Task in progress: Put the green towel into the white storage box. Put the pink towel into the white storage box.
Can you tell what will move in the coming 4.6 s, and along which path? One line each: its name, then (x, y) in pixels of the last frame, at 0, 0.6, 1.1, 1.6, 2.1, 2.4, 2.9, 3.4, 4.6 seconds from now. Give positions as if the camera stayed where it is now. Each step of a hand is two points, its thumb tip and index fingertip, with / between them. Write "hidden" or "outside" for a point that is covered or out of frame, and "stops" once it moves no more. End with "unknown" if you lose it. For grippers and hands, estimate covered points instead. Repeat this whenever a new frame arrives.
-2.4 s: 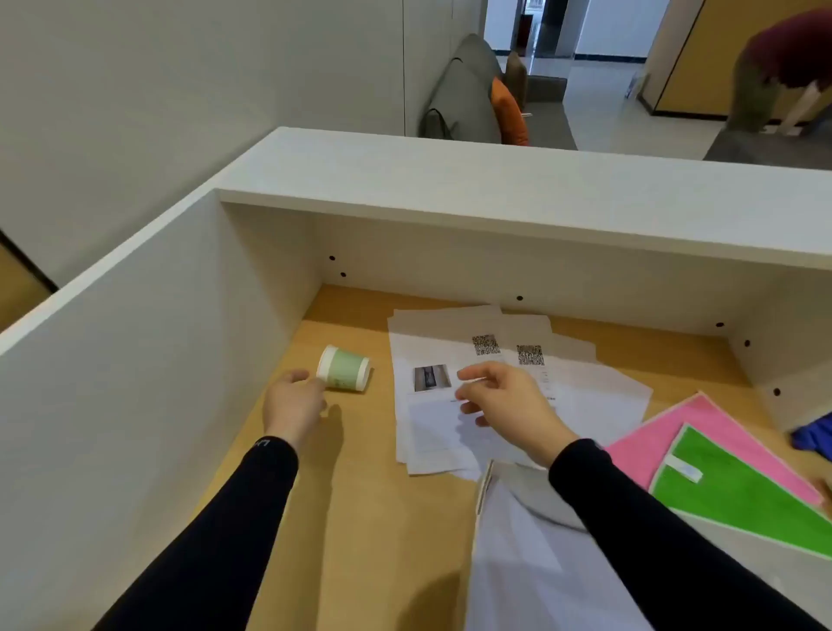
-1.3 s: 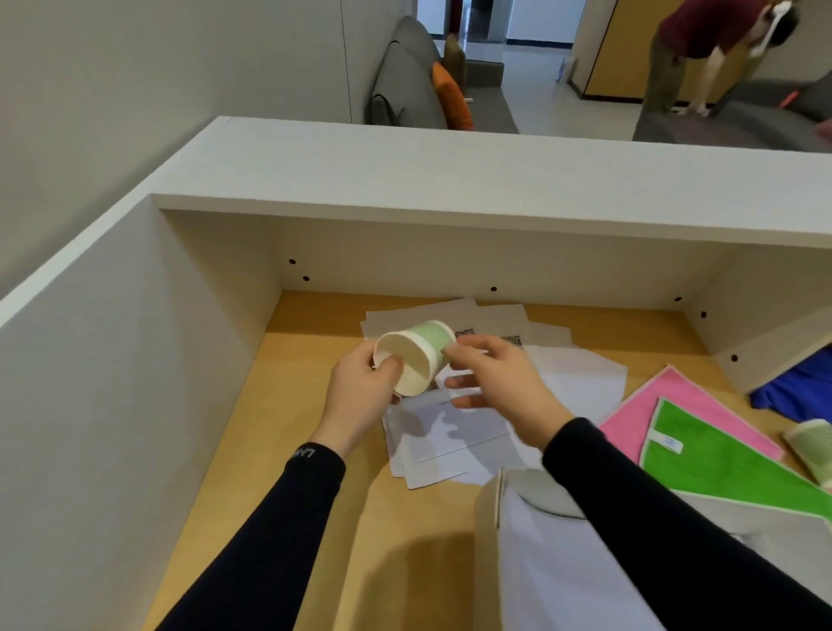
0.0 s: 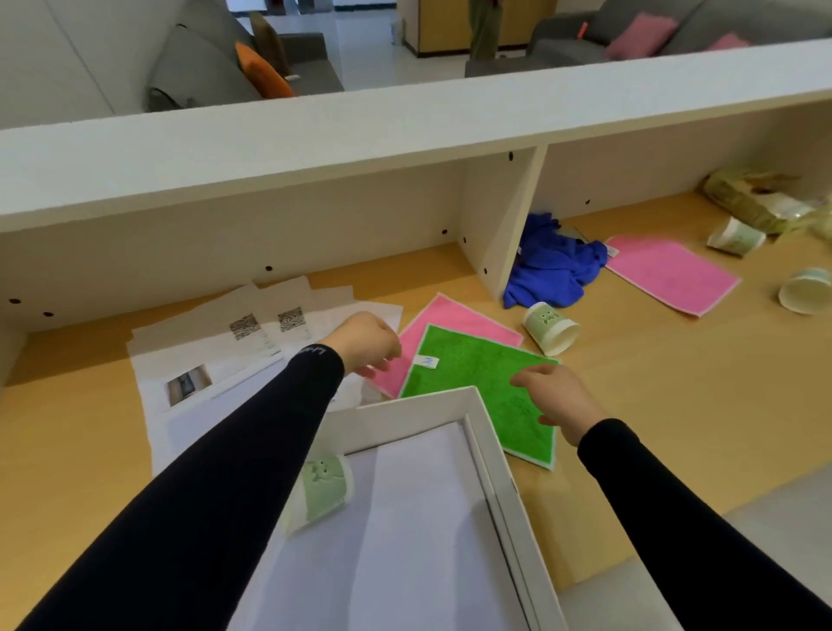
green towel: (484, 381) (475, 372) (438, 315) (406, 528) (413, 528) stops
pink towel: (435, 328) (435, 328) (435, 328) (435, 328) (435, 328) (435, 328) (446, 363) (438, 308) (374, 551)
left hand: (392, 348)/(397, 350) (435, 355)/(442, 350) (386, 302)/(385, 300) (347, 607)/outside (387, 345)/(391, 356) (394, 362)/(392, 360) (409, 384)/(402, 378) (395, 281)/(407, 256) (422, 312)/(424, 303)
right hand: (511, 377)/(515, 375) (496, 389)/(508, 377) (482, 308)/(481, 290) (445, 527)/(438, 494) (507, 383)/(503, 357) (497, 373)/(499, 346) (465, 381)/(487, 339) (477, 300)/(477, 295) (499, 337)/(483, 320)

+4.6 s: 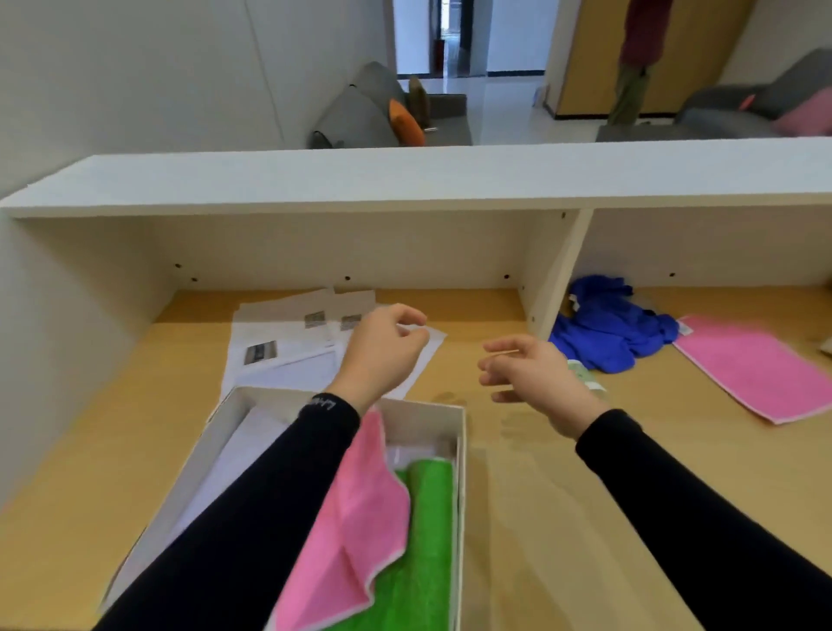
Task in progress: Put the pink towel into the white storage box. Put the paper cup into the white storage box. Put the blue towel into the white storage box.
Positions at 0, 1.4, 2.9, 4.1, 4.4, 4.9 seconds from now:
green and white paper cup: (585, 379) (593, 349) (383, 485) stops
left hand: (422, 327)/(428, 321) (625, 374)/(598, 328) (440, 396)/(425, 364) (614, 334)/(570, 324) (621, 323)/(582, 320) (631, 304)/(619, 300)
right hand: (488, 367)/(481, 350) (631, 340)/(616, 331) (481, 391)/(470, 373) (646, 309)/(652, 298) (615, 311)/(616, 309) (642, 295)/(631, 312)

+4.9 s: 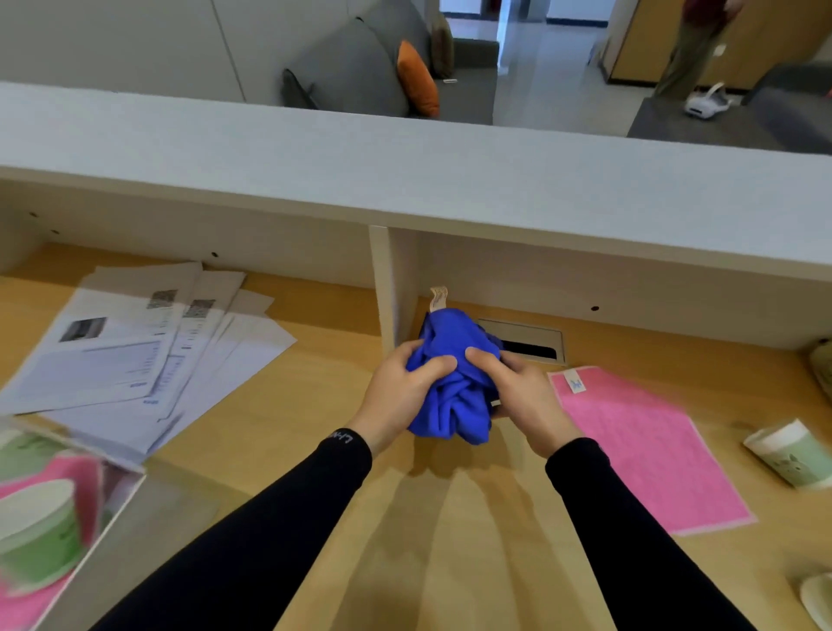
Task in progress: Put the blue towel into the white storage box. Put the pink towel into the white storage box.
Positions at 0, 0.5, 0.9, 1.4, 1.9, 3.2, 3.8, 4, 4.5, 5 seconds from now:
blue towel: (455, 373) (235, 404) outside outside stops
pink towel: (650, 449) (650, 449) (650, 449) (650, 449) (650, 449) (626, 451) (609, 446) (548, 438) (74, 510) outside
left hand: (452, 360)/(447, 349) (184, 403)/(205, 379) outside outside (303, 449)/(317, 416) (633, 429)/(625, 400) (648, 467)/(643, 440) (574, 455)/(566, 428) outside outside
right hand: (468, 351)/(464, 366) (210, 379)/(239, 399) outside outside (384, 468)/(388, 439) (662, 467)/(679, 463) (642, 461)/(629, 435) (578, 457)/(567, 420) (36, 529)/(26, 487) outside

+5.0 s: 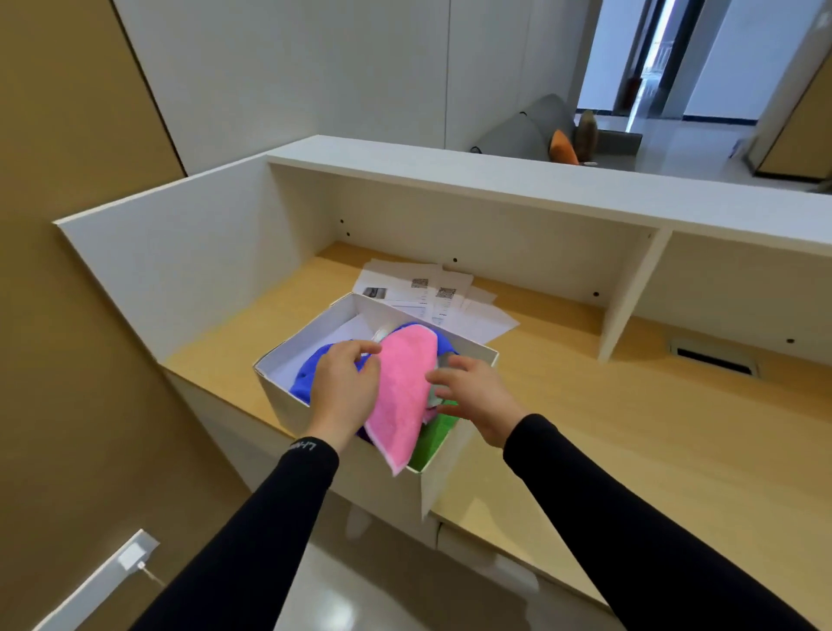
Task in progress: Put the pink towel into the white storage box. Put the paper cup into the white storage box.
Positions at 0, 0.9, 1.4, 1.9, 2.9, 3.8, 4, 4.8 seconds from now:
green and white paper cup: outside outside outside outside outside (480, 376) hidden hidden
left hand: (371, 354)/(381, 346) outside outside outside (827, 385)/(831, 393) (450, 355)/(448, 327) (494, 363)/(490, 336) outside
right hand: (426, 378)/(435, 364) outside outside outside outside (515, 385)/(515, 350) (575, 393)/(572, 360) outside

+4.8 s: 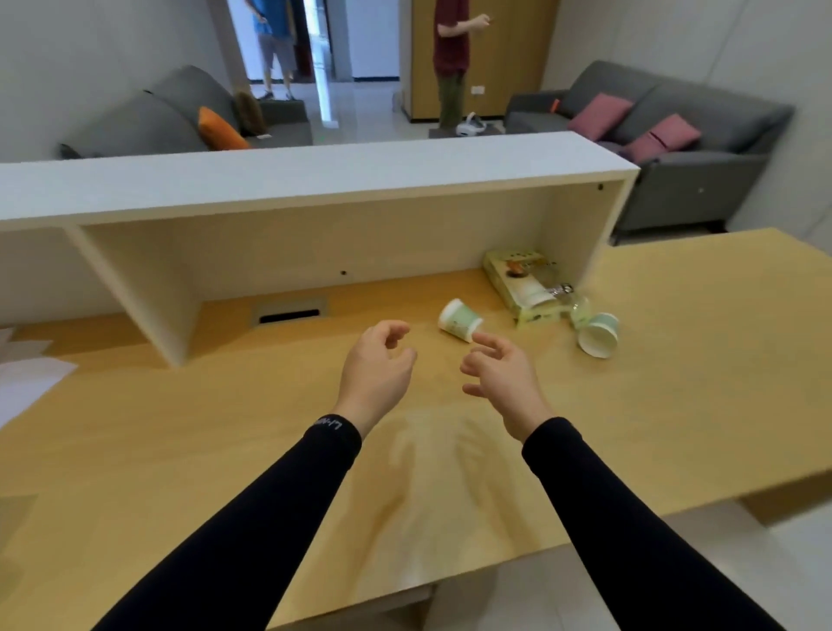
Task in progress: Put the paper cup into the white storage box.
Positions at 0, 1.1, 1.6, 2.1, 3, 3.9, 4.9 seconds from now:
green and white paper cup: (460, 320) (454, 319) (430, 333) (264, 357) outside hidden hidden
left hand: (408, 341)/(409, 322) (434, 315)/(438, 306) (411, 334)/(415, 317) (225, 374)/(228, 347) outside (386, 321)/(395, 306) (598, 327)/(573, 314)
right hand: (469, 360)/(471, 336) (471, 319)/(470, 314) (453, 350)/(448, 335) (272, 381)/(259, 355) outside (464, 325)/(474, 302) (611, 306)/(614, 308)

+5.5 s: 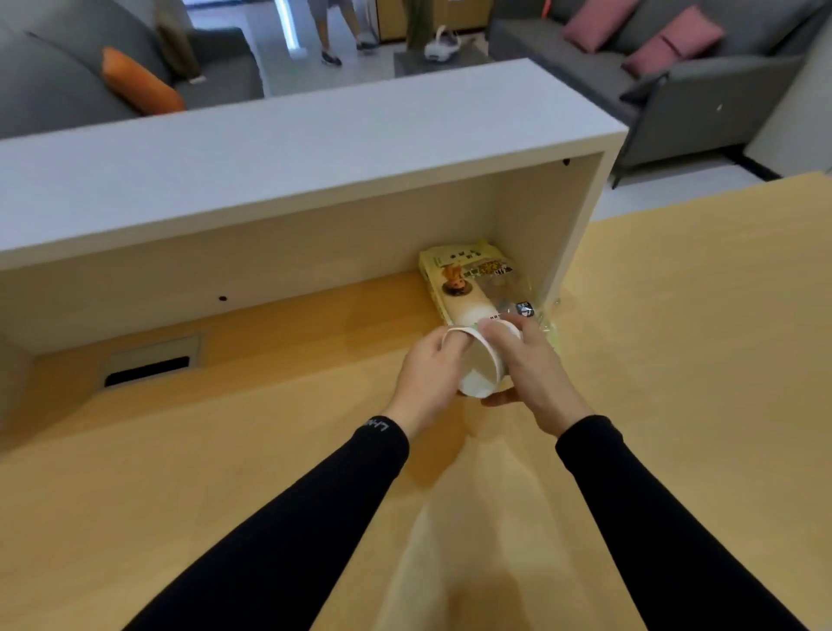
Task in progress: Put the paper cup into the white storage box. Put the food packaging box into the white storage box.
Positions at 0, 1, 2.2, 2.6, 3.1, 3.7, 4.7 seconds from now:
green and white paper cup: (481, 356) outside hidden hidden hidden hidden hidden
yellow-green food packaging box: (478, 284) (478, 284) (478, 284) (478, 284) (478, 284) (478, 284) (411, 307)
left hand: (469, 328)/(485, 337) outside unknown
right hand: (481, 318)/(490, 316) outside unknown

